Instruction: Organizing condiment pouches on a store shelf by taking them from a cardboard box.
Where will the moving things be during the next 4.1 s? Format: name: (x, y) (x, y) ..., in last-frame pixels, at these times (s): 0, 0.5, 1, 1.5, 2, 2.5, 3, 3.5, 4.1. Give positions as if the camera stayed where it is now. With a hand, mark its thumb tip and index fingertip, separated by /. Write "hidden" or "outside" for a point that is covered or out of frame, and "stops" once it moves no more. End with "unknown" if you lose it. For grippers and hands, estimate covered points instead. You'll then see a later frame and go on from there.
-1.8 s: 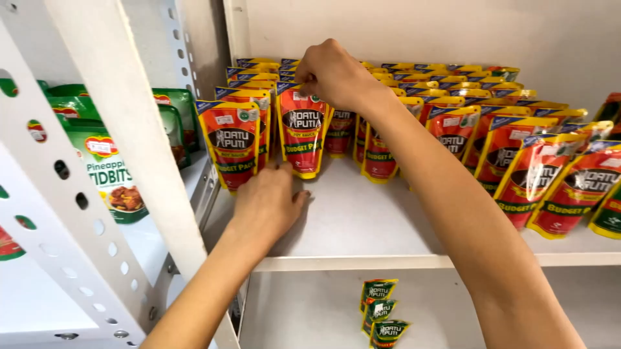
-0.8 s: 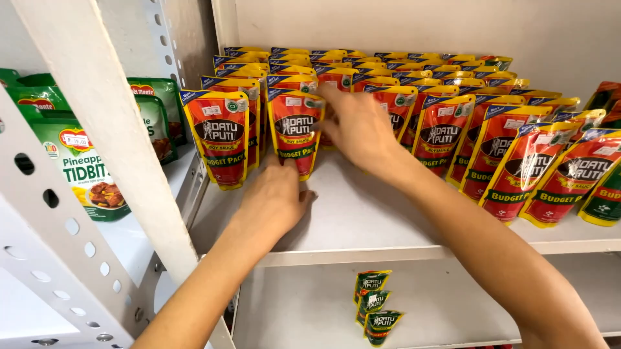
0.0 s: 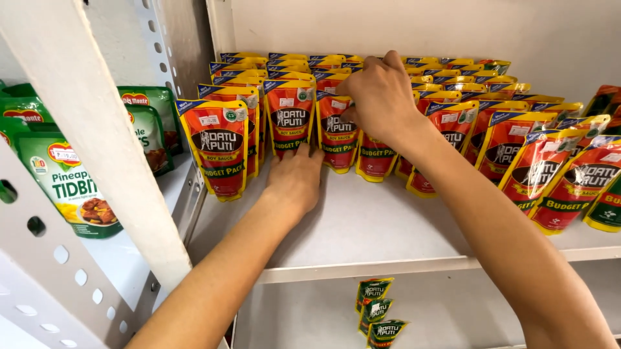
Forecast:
red soy sauce pouch: (338, 131) (333, 125) (335, 121) (348, 137) (348, 137) (348, 137) (348, 137) hidden hidden
red soy sauce pouch: (376, 150) (376, 150) (382, 135) (324, 137) (299, 132) (342, 148) stops
red soy sauce pouch: (536, 174) (536, 174) (536, 174) (536, 174) (536, 174) (536, 174) (539, 181) (376, 138) (365, 134)
left hand: (307, 182)/(317, 157) (309, 180)/(308, 158) (321, 169)/(323, 151) (320, 193)/(306, 194) (306, 199)/(305, 173) (490, 230)/(479, 211) (511, 217)/(483, 211) (378, 206)/(365, 188) (375, 204)/(367, 173)
right hand: (348, 120)/(342, 92) (343, 108)/(340, 86) (391, 115)/(387, 89) (333, 102)/(324, 85) (303, 96)/(296, 80) (531, 150)/(535, 119) (548, 138)/(539, 122) (369, 99)/(368, 87) (375, 99)/(368, 82)

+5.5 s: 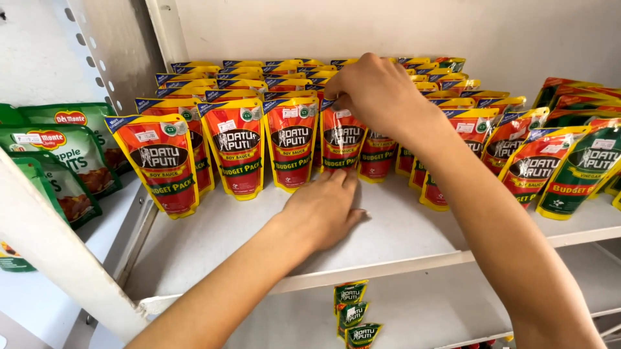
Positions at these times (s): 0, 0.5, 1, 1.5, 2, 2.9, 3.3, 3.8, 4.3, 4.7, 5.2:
red soy sauce pouch: (342, 136) (340, 135) (327, 146) stops
red soy sauce pouch: (458, 150) (458, 150) (421, 155) (197, 168) (100, 189) (129, 181) stops
red soy sauce pouch: (534, 168) (534, 168) (534, 168) (534, 168) (534, 168) (534, 168) (537, 172) (520, 178) (381, 155) (195, 185) (201, 184)
red soy sauce pouch: (506, 143) (506, 143) (506, 143) (506, 143) (506, 143) (506, 143) (506, 143) (502, 139) (390, 134) (290, 130) (151, 125)
left hand: (361, 215)/(349, 179) (359, 214)/(354, 189) (412, 237)/(424, 195) (237, 238)/(228, 194) (205, 248)/(170, 225) (436, 236)/(422, 208) (528, 197)/(492, 160) (497, 198)/(473, 173) (367, 212)/(340, 167) (200, 227)/(175, 193) (212, 222)/(180, 201)
right hand: (340, 104)/(330, 92) (369, 102)/(361, 76) (425, 127)/(409, 115) (205, 126)/(190, 112) (95, 142)/(84, 125) (436, 142)/(433, 110) (541, 155)/(541, 112) (527, 155)/(532, 129) (383, 116)/(395, 79) (193, 151)/(181, 117) (193, 157)/(187, 121)

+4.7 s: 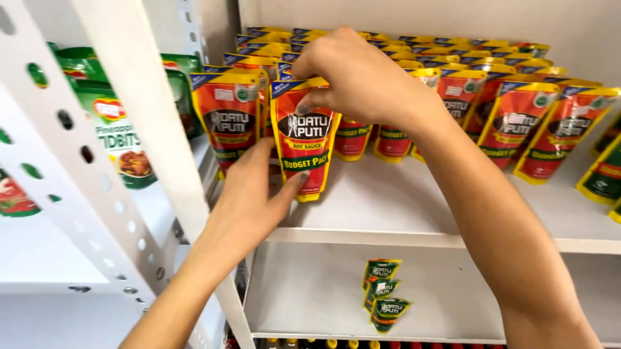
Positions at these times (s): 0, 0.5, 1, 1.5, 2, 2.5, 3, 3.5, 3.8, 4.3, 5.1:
red soy sauce pouch: (306, 139) (307, 139) (324, 123) stops
red soy sauce pouch: (399, 96) (288, 80) (377, 129) (386, 123) (351, 128) stops
red soy sauce pouch: (514, 124) (514, 124) (514, 124) (514, 124) (532, 136) (499, 130) (435, 126) (418, 125) stops
red soy sauce pouch: (565, 133) (565, 133) (565, 133) (565, 133) (565, 133) (565, 133) (565, 133) (565, 133) outside (614, 143) (220, 153)
red soy sauce pouch: hidden hidden hidden hidden hidden hidden outside outside (605, 101) hidden hidden
left hand: (299, 177)/(281, 145) (306, 175)/(281, 153) (368, 172)/(343, 157) (392, 181)/(371, 171) (515, 189)/(505, 171) (490, 196)/(482, 169) (441, 183)/(435, 159) (536, 208)/(531, 181) (568, 206)/(571, 175) (559, 240)/(561, 200) (268, 231)/(231, 172)
right hand: (303, 109)/(299, 77) (303, 114)/(303, 81) (377, 100)/(381, 81) (382, 102)/(395, 84) (564, 96)/(568, 69) (545, 90)/(556, 72) (467, 89)/(472, 73) outside/(616, 53) (613, 109)/(598, 66) (596, 111)/(582, 80) (251, 97)/(228, 76)

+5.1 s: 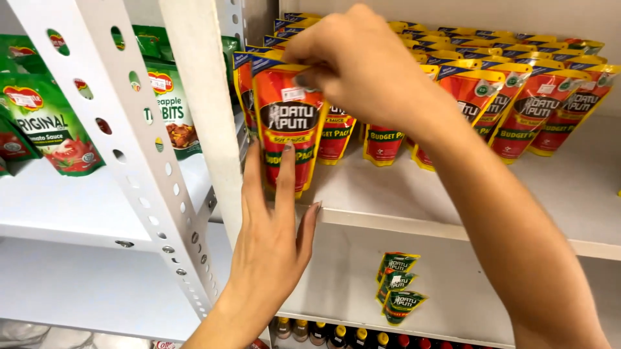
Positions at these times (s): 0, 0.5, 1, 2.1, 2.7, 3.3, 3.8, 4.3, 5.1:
red soy sauce pouch: (290, 126) (254, 125) (350, 119) (343, 127) (342, 124) (326, 127) (326, 127) (326, 127) (332, 118)
left hand: (315, 206)/(288, 147) (315, 205)/(266, 154) (340, 218)/(319, 176) (334, 198)/(305, 157) (331, 199)/(293, 152) (326, 199)/(270, 152) (324, 200)/(267, 154) (317, 201)/(268, 151) (316, 202)/(278, 150)
right hand: (310, 77)/(291, 56) (262, 77)/(255, 63) (379, 63)/(364, 48) (343, 173)/(348, 158) (341, 163)/(350, 149) (344, 138)/(387, 93) (274, 96)/(284, 80) (283, 95)/(290, 85) (322, 162)/(331, 62)

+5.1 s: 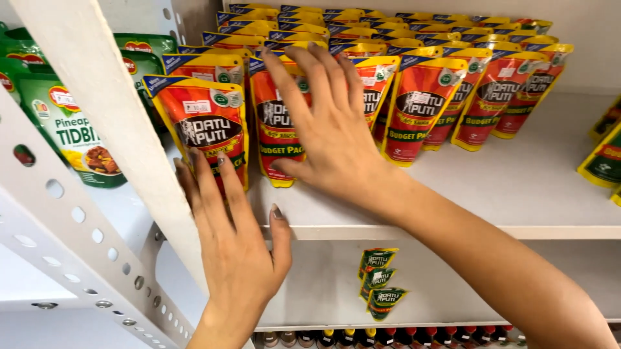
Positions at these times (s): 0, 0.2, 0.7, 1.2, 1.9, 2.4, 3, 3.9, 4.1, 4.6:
red soy sauce pouch: (278, 118) (276, 116) (285, 117) (295, 113) (291, 109) stops
red soy sauce pouch: (206, 131) (201, 126) (220, 132) stops
red soy sauce pouch: (536, 87) (536, 87) (536, 87) (536, 87) (569, 72) (563, 82) outside (371, 129) (367, 129) (376, 137)
red soy sauce pouch: hidden hidden hidden hidden hidden (556, 53) outside (353, 50) (349, 54) (335, 93)
left hand: (273, 211)/(221, 159) (273, 207)/(244, 155) (306, 196)/(269, 148) (310, 194)/(278, 149) (561, 150)/(561, 126) (556, 141)/(553, 109) (602, 102)/(593, 60) (303, 185)/(308, 141) (341, 171)/(326, 138) (350, 180)/(334, 162)
right hand: (279, 165)/(271, 53) (279, 165)/(261, 59) (313, 138)/(324, 124) (323, 143)/(323, 139) outside/(597, 5) (565, 57)/(560, 36) outside (389, 70)/(372, 50) (382, 82)/(362, 61) (404, 134)/(470, 49)

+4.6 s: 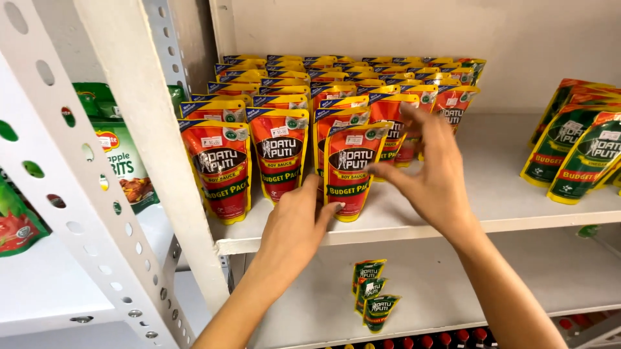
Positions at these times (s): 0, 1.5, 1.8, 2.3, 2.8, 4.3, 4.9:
red soy sauce pouch: (351, 170) (241, 187) (234, 190) (286, 191) (284, 182) (266, 188) hidden
left hand: (335, 204)/(322, 191) (248, 257)/(230, 223) (246, 265)/(226, 230) (250, 272)/(233, 245) (292, 236)/(268, 213) (471, 166)/(470, 156) (480, 159)/(480, 127)
right hand: (371, 166)/(405, 108) (259, 209)/(267, 212) (251, 207)/(252, 206) (300, 204)/(296, 198) (304, 201)/(301, 196) (503, 85)/(496, 65) (460, 85)/(454, 63)

